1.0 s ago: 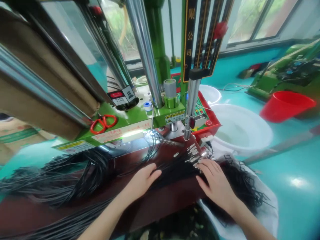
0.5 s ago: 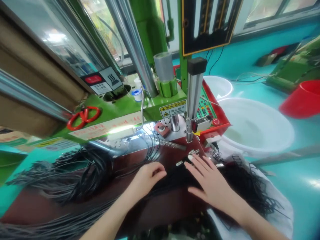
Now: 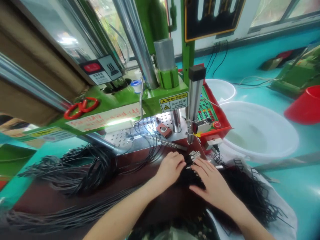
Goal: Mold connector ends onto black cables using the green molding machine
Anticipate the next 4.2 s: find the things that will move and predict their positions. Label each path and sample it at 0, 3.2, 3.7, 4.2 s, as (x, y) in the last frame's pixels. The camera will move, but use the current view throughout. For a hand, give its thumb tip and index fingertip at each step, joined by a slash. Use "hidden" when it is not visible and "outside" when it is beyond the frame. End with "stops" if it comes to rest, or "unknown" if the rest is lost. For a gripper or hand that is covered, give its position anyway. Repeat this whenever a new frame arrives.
small bunch of molded black cables: (151, 141) (138, 140) (130, 151) (116, 178)
metal connector fixture bar: hidden hidden (135, 128) (134, 135)
left hand: (184, 161)/(183, 165) (131, 131)/(135, 131) (131, 140)/(129, 146) (122, 171)/(120, 181)

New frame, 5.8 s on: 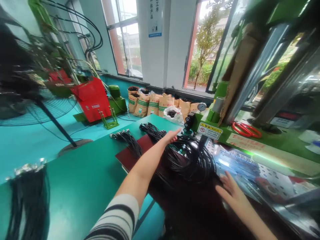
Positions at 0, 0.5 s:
large bundle of molded black cables: (185, 155) (179, 150)
left hand: (178, 129)/(174, 136) (162, 130)/(151, 128)
right hand: (219, 184)/(225, 171) (199, 169)/(211, 159)

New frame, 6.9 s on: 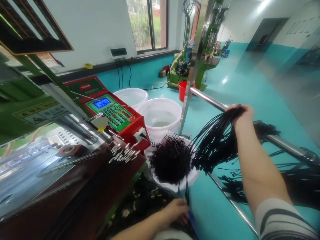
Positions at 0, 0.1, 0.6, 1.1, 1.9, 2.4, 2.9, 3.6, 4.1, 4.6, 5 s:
large bundle of molded black cables: (222, 130) (220, 133) (218, 130) hidden hidden hidden (163, 186) hidden hidden hidden hidden
small bunch of metal-tipped black cables: hidden hidden hidden hidden hidden hidden hidden hidden hidden outside (41, 199)
left hand: (193, 206)/(190, 207) (187, 207)/(185, 207) (177, 208)/(177, 207) (168, 206)/(169, 206) (165, 205)/(166, 205) (161, 206)/(162, 205) outside outside (34, 217)/(38, 209) outside (27, 231)/(40, 215)
right hand: (242, 106)/(242, 105) (240, 108)/(240, 107) (215, 123)/(220, 122) unknown

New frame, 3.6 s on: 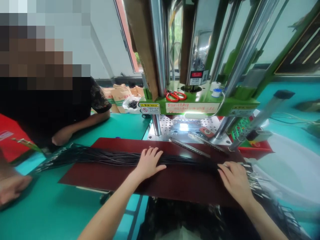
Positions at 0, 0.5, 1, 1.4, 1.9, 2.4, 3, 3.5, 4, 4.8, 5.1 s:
metal connector fixture bar: (190, 148) (190, 148) (190, 148) (190, 148) (190, 148) (190, 148) (190, 148) (189, 146) (196, 150) (203, 153) (202, 154)
small bunch of metal-tipped black cables: hidden hidden (207, 152) (213, 161) (212, 165) (223, 189) (209, 185) (179, 163) (186, 167) (189, 167) (194, 168)
left hand: (166, 163)/(164, 150) (197, 161)/(196, 158) (194, 160)/(190, 165) (193, 166)/(196, 162) (187, 157)/(194, 155) (207, 228)/(208, 219) (214, 170)/(219, 181) (184, 151)/(186, 157) (195, 161)/(192, 166) (195, 159)/(196, 164) (203, 165)/(202, 168)
right hand: (222, 169)/(221, 165) (232, 172)/(227, 166) (232, 159)/(220, 145) (241, 154)/(237, 150) (240, 162)/(235, 160) (220, 176)/(207, 177) (202, 164)/(188, 157) (203, 153)/(198, 151) (204, 163)/(204, 163) (209, 163)/(205, 158) (209, 164)/(204, 157)

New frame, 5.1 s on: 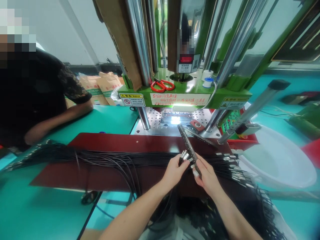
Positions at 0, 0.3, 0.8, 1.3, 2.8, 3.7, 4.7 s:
metal connector fixture bar: (190, 149) (188, 149) (188, 148) (186, 149) (185, 150) (182, 153) (192, 146)
small bunch of metal-tipped black cables: (181, 163) (179, 164) (177, 164) (177, 163) (176, 168) (172, 170) (185, 167)
left hand: (190, 160)/(188, 163) (188, 160)/(185, 164) (183, 154)/(180, 159) (184, 155)/(180, 160) (169, 146)/(172, 151) (168, 145)/(169, 155) (181, 154)/(182, 151)
right hand: (196, 159)/(192, 152) (195, 159)/(190, 152) (195, 159)/(191, 153) (195, 160)/(190, 153) (192, 162)/(189, 153) (191, 164)/(187, 157) (210, 155)/(199, 145)

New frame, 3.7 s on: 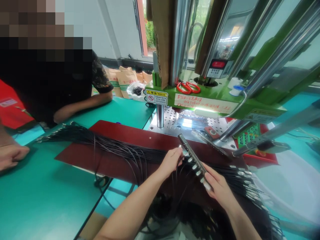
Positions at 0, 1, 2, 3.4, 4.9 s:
metal connector fixture bar: (194, 158) (207, 154) hidden hidden hidden
small bunch of metal-tipped black cables: (184, 173) (198, 174) (194, 135) (191, 138) (191, 141)
left hand: (183, 148)/(182, 158) (198, 160)/(197, 157) (202, 130)/(204, 133) (180, 121)/(182, 120) (194, 122)/(192, 125)
right hand: (204, 172)/(199, 163) (227, 167)/(215, 154) unknown

